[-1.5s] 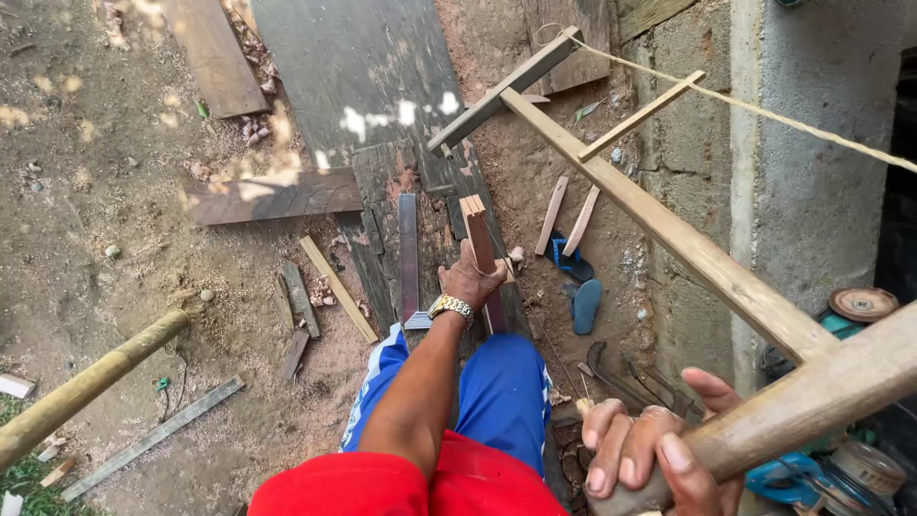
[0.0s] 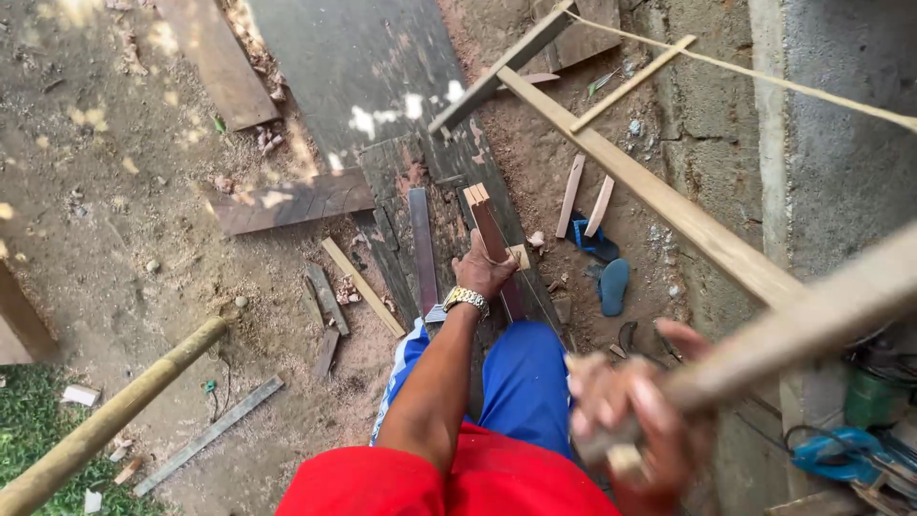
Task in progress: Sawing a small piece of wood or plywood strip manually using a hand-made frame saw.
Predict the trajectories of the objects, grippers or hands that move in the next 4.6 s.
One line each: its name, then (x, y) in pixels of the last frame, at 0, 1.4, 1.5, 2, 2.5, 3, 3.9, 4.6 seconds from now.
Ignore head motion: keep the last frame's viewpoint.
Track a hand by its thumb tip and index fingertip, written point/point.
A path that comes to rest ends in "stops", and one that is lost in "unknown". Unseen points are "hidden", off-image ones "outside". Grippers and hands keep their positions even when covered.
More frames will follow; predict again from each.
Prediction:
wooden frame saw: (652, 193) (636, 172) (666, 203) (604, 140) (596, 150) (659, 212) (678, 166) (608, 147)
left hand: (517, 255)/(490, 236) (518, 254)/(490, 234) (519, 254)/(490, 233) (520, 254)/(490, 237) (522, 259)/(492, 238) (522, 258)/(492, 238) (594, 276)/(561, 244) (524, 257)/(495, 237)
right hand: (653, 397)/(675, 323) (636, 353)/(650, 294) (673, 421)/(684, 366) (577, 268)/(592, 227) (576, 283)/(589, 250) (666, 433)/(684, 377) (692, 278)/(710, 254) (595, 275)/(605, 238)

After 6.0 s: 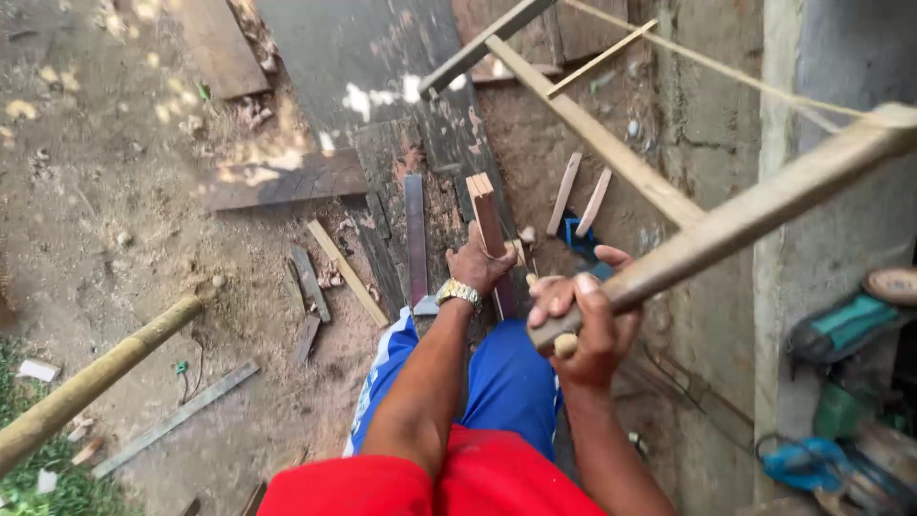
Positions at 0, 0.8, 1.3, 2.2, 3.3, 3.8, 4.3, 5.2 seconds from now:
wooden frame saw: (609, 146) (594, 120) (661, 189) (594, 139) (676, 225) (626, 160) (604, 131) (654, 170)
right hand: (590, 286)/(601, 250) (574, 260)/(587, 221) (642, 382)/(665, 331) (575, 276)/(589, 242) (656, 437)/(678, 381) (593, 305)/(607, 267) (573, 262)/(584, 232) (629, 340)/(642, 293)

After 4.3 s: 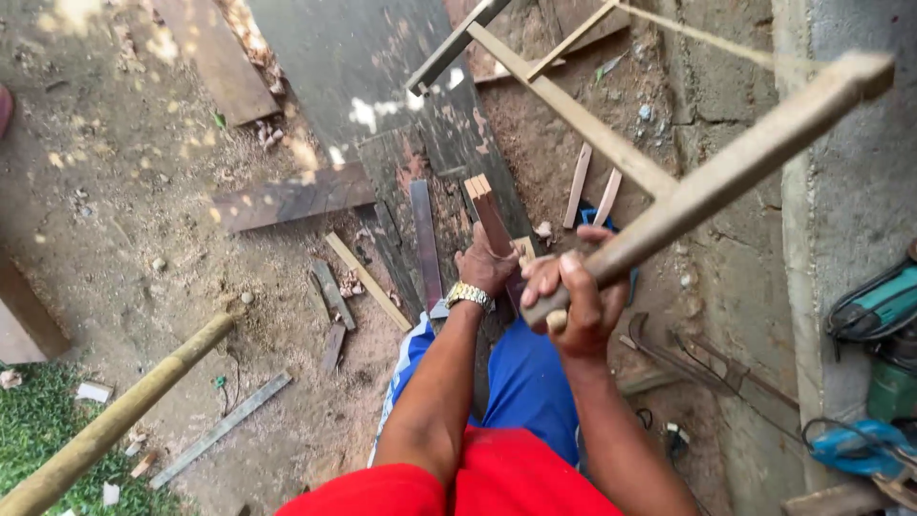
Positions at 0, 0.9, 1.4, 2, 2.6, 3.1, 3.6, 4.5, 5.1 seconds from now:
wooden frame saw: (587, 125) (638, 159) (593, 122) (584, 123) (593, 134) (658, 169) (593, 125) (639, 158) (643, 177)
right hand: (570, 259)/(580, 227) (630, 334)/(641, 284) (576, 262)/(585, 230) (578, 266)/(588, 234) (575, 271)/(585, 239) (665, 355)/(668, 303) (579, 240)/(592, 210) (642, 348)/(656, 287) (657, 381)/(673, 320)

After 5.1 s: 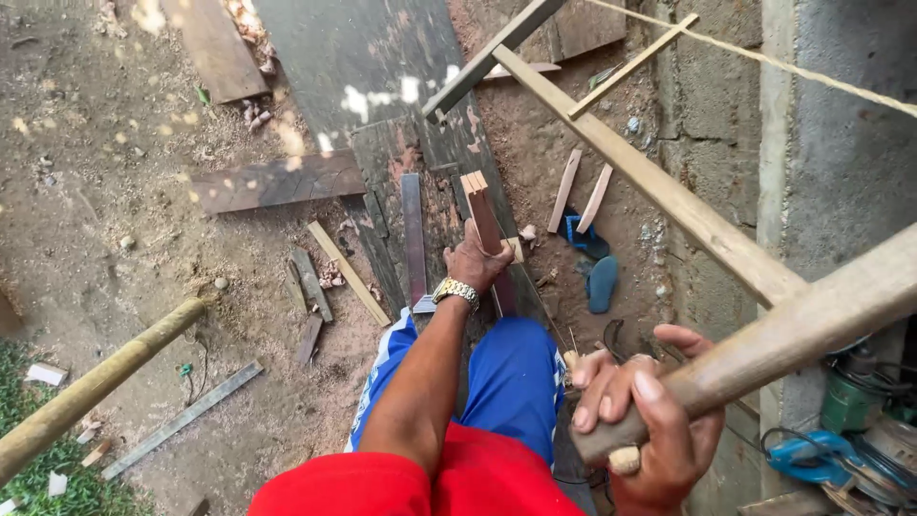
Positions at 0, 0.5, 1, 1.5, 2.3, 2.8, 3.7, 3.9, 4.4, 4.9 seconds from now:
wooden frame saw: (652, 179) (624, 152) (598, 119) (591, 113) (625, 135) (586, 127) (604, 144) (578, 110) (610, 108) (622, 143)
right hand: (647, 377)/(666, 320) (612, 321)/(625, 276) (577, 262)/(589, 228) (579, 252)/(582, 220) (611, 283)/(628, 244) (564, 229)/(582, 205) (584, 275)/(597, 254) (560, 237)/(577, 221) (589, 264)/(612, 231) (607, 282)/(632, 257)

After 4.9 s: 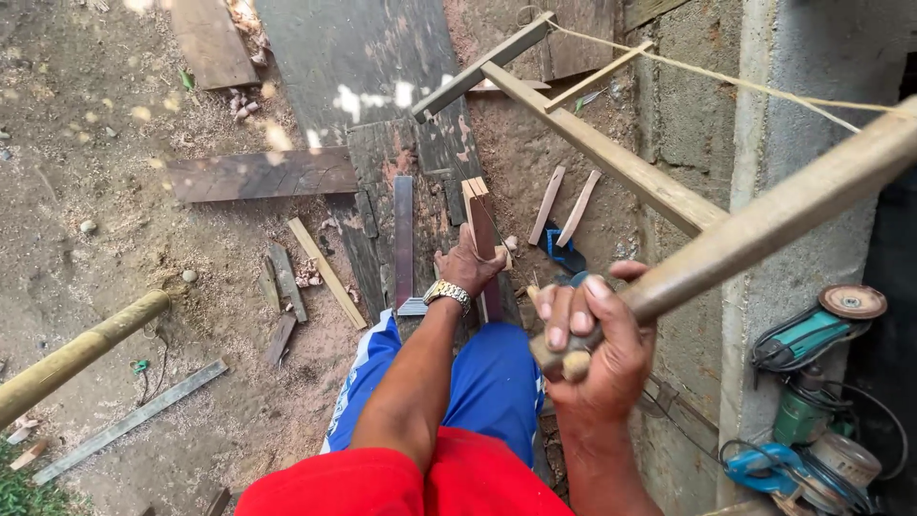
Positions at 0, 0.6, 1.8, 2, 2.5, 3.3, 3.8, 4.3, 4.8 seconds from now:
wooden frame saw: (613, 158) (606, 159) (587, 138) (616, 167) (584, 147) (582, 144) (647, 195) (595, 150) (571, 125)
right hand: (595, 286)/(619, 263) (574, 271)/(593, 251) (560, 266)/(573, 246) (608, 339)/(623, 304) (566, 285)/(583, 262) (566, 278)/(580, 255) (649, 386)/(659, 355) (590, 280)/(597, 264) (554, 222)/(565, 215)

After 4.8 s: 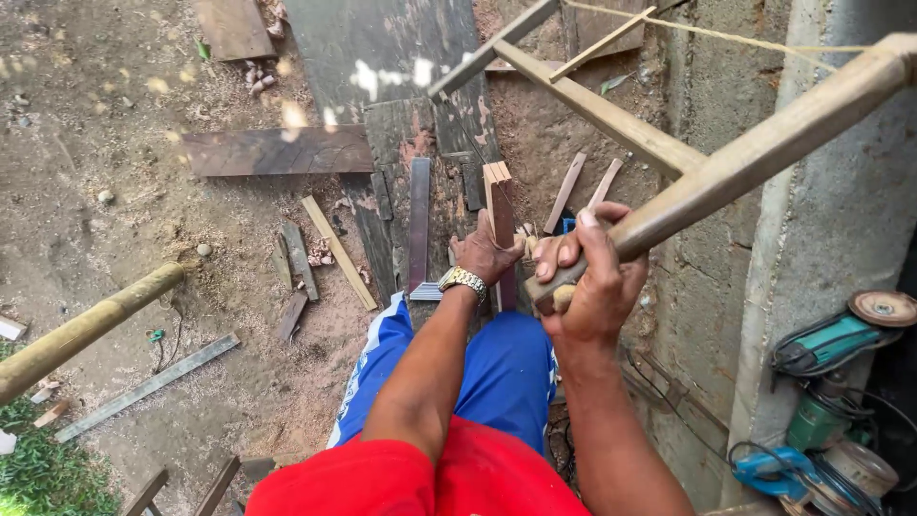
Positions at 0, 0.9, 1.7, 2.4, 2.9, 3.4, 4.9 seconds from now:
wooden frame saw: (613, 118) (624, 134) (630, 141) (629, 152) (619, 139) (678, 215) (652, 169)
right hand: (587, 218)/(599, 211) (603, 270)/(617, 252) (611, 287)/(622, 262) (614, 304)/(628, 283) (596, 272)/(605, 255) (672, 440)/(682, 408) (640, 350)/(651, 325)

